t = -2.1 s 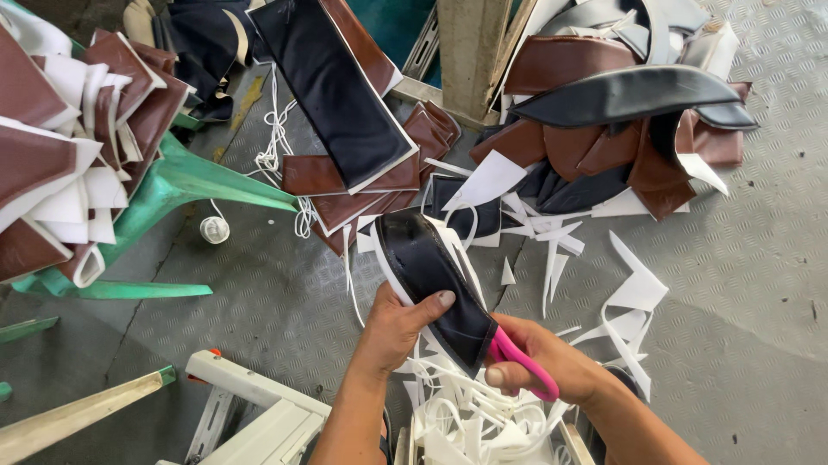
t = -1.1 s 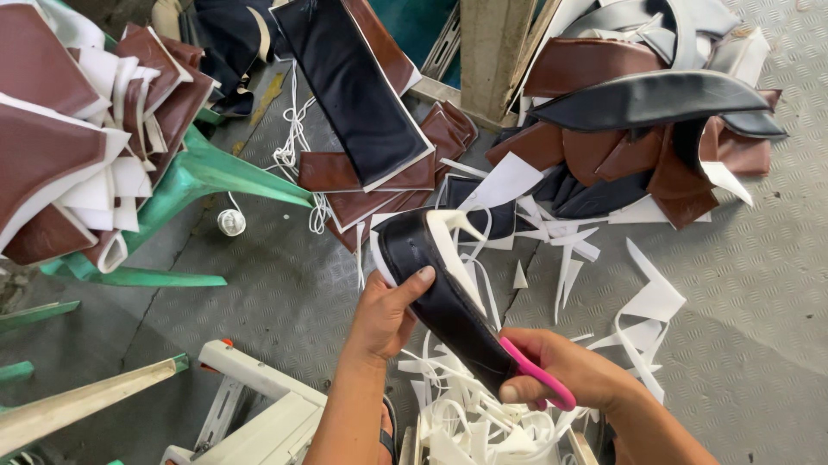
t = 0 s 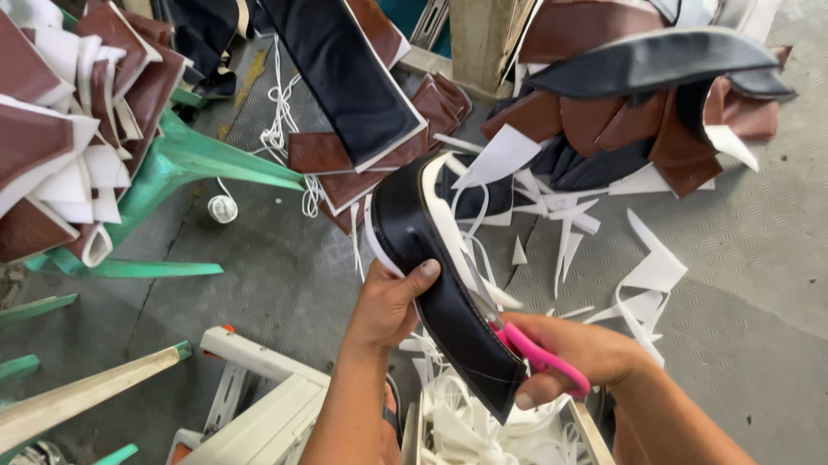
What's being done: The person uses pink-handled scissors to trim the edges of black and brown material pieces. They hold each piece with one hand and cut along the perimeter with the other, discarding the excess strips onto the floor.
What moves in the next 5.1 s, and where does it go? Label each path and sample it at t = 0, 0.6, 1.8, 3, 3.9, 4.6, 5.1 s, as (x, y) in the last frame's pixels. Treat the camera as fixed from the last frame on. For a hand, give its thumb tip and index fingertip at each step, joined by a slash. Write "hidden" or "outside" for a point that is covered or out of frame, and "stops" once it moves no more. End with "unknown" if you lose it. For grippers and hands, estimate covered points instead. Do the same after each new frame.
pink-handled scissors: (505, 331) (502, 342) (499, 325) (504, 320) (500, 323) (506, 316) (480, 329)
curved black leather strip with white backing: (433, 265) (439, 283) (443, 269) (459, 295) (452, 286) (468, 297) (429, 292)
left hand: (434, 264)/(438, 238) (434, 268)/(432, 239) (454, 283)/(456, 260) (456, 276)/(464, 262) (438, 264)/(441, 242) (460, 277)/(462, 258) (410, 249)/(416, 233)
right hand: (518, 406)/(479, 349) (489, 395)/(455, 337) (481, 355)/(466, 336) (486, 353)/(473, 333) (479, 346)/(464, 334) (488, 347)/(467, 317) (474, 369)/(467, 353)

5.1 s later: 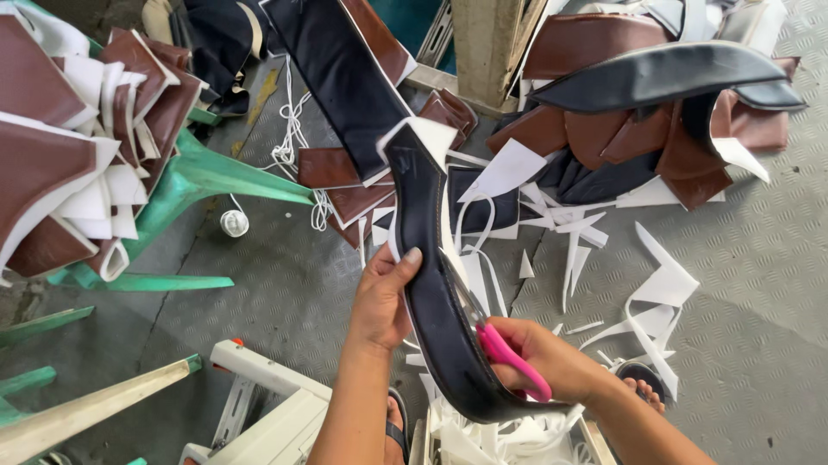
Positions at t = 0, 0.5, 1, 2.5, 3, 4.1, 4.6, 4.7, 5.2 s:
pink-handled scissors: (486, 333) (495, 332) (504, 328) (520, 310) (506, 323) (493, 336) (491, 335) stops
curved black leather strip with white backing: (435, 297) (455, 304) (463, 298) (484, 291) (470, 303) (453, 317) (433, 302) (432, 295) (423, 269)
left hand: (416, 254)/(422, 239) (433, 259)/(431, 240) (443, 261)/(443, 245) (480, 289)/(486, 275) (448, 274)/(453, 240) (428, 254)/(433, 252) (430, 268)/(429, 258) (434, 274)/(434, 261) (438, 276)/(436, 264)
right hand: (480, 373)/(473, 358) (477, 359)/(463, 339) (486, 353)/(465, 329) (497, 326)/(479, 302) (493, 357)/(471, 331) (478, 365)/(457, 345) (491, 394)/(476, 363) (487, 389)/(476, 359) (487, 381)/(477, 356)

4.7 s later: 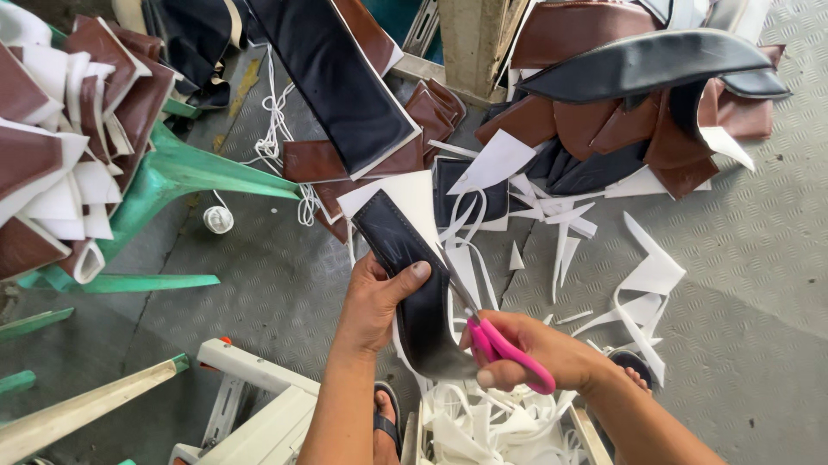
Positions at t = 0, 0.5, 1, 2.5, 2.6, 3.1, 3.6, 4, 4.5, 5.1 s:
pink-handled scissors: (481, 324) (479, 324) (481, 324) (482, 316) (481, 316) (483, 312) (494, 304) (492, 296) (537, 259) (587, 247)
curved black leather strip with white backing: (420, 291) (410, 264) (414, 266) (428, 250) (428, 252) (436, 254) (450, 258) (453, 265) (462, 297) (512, 264)
left hand: (422, 268)/(422, 256) (426, 270)/(424, 258) (406, 258)/(364, 208) (435, 272)/(425, 236) (434, 272)/(424, 235) (440, 276)/(429, 233) (458, 288)/(451, 248) (460, 296)/(458, 255) (455, 317)/(467, 303) (505, 302)/(519, 305)
right hand: (478, 384)/(466, 353) (478, 376)/(467, 351) (472, 370)/(473, 355) (480, 372)/(462, 339) (478, 368)/(465, 340) (473, 354)/(466, 333) (477, 342)/(475, 326) (476, 336)/(477, 324) (507, 301)/(501, 282) (536, 266)/(544, 248)

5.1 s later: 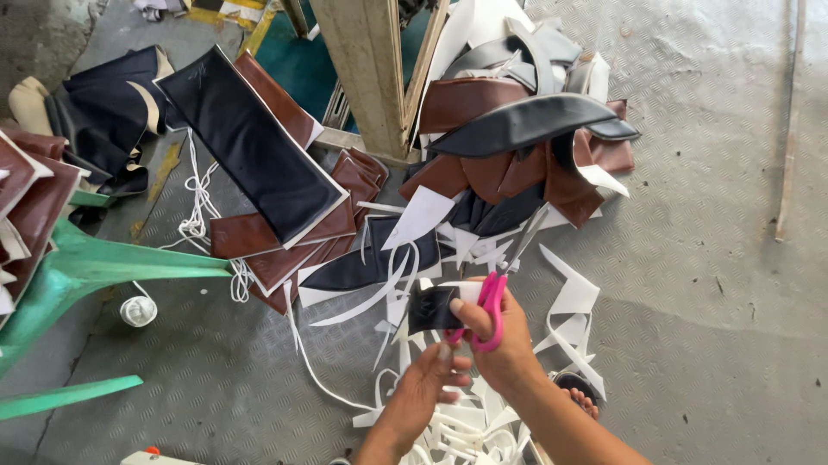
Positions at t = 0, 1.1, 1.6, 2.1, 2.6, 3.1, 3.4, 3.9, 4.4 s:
pink-handled scissors: (497, 282) (394, 370) (406, 353) (410, 356) (407, 349) (415, 342) (419, 361) stops
curved black leather strip with white backing: (437, 307) (314, 308) (342, 308) (341, 311) (353, 313) (360, 314) (328, 304) (332, 306) (337, 310)
left hand: (437, 345)/(451, 345) (334, 303)/(333, 298) (364, 306)/(365, 301) (367, 308)/(362, 298) (376, 314)/(368, 301) (386, 317)/(382, 306) (353, 319)/(355, 302) (357, 336)/(364, 300) (360, 335)/(365, 298)
right hand: (458, 306)/(463, 288) (394, 427)/(389, 394) (400, 403)/(404, 384) (402, 398)/(400, 379) (398, 393)/(399, 376) (403, 386)/(401, 371) (423, 411)/(413, 388) (421, 415)/(423, 396) (420, 409)/(424, 392)

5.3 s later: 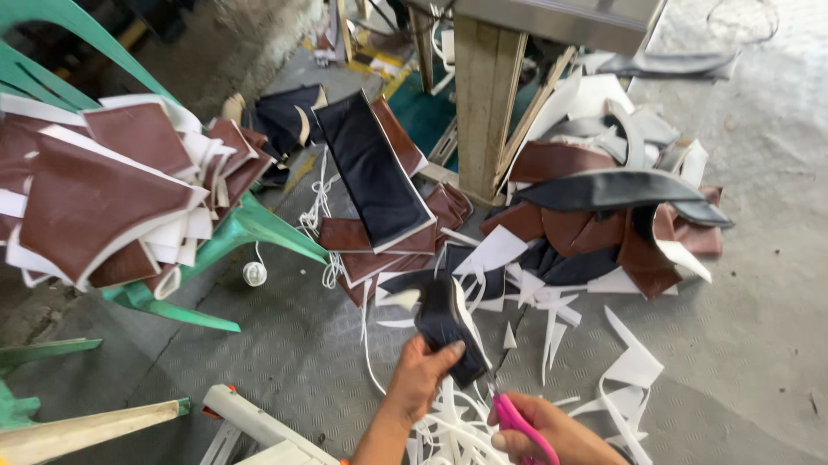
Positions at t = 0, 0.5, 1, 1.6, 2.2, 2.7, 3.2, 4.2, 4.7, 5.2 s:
pink-handled scissors: (502, 406) (528, 442) outside outside outside outside (520, 390) (492, 382) stops
curved black leather strip with white backing: (448, 329) (485, 370) (520, 406) (512, 422) (491, 391) (490, 424) (444, 318) (420, 308) (400, 298) (418, 305)
left hand: (459, 345)/(461, 334) (460, 416)/(462, 408) outside (299, 388)/(324, 374) outside (447, 361)/(508, 379) (445, 328)/(433, 293) (425, 312)/(418, 285) (403, 300)/(394, 275) (427, 312)/(422, 289)

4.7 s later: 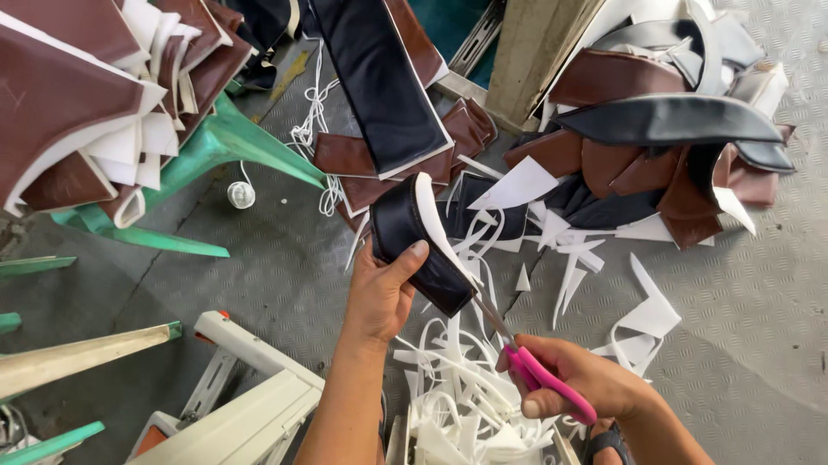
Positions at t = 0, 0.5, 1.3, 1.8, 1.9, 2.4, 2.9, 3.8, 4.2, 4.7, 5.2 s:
pink-handled scissors: (515, 351) (517, 346) (524, 340) (535, 359) (534, 361) (543, 370) (560, 391) (519, 333) (522, 327) (518, 334) (524, 330)
curved black leather strip with white backing: (417, 243) (439, 253) (465, 263) (471, 290) (469, 282) (475, 278) (491, 299) (483, 302) (483, 313) (460, 251) (482, 273)
left hand: (421, 246)/(411, 213) (450, 264)/(445, 234) (469, 275)/(467, 245) (455, 266)/(464, 246) (461, 266)/(464, 250) (474, 274)/(473, 250) (494, 296)/(488, 269) (479, 277)/(475, 238) (480, 289)/(482, 252) (479, 268)/(474, 237) (493, 286)/(488, 245)
right hand: (526, 411)/(504, 375) (512, 391)/(507, 369) (507, 380)/(504, 357) (506, 387)/(502, 361) (506, 384)/(515, 368) (496, 375)/(489, 342) (505, 368)/(483, 326) (501, 360)/(491, 343) (512, 367)/(496, 343) (503, 375)/(488, 342) (511, 370)/(497, 341)

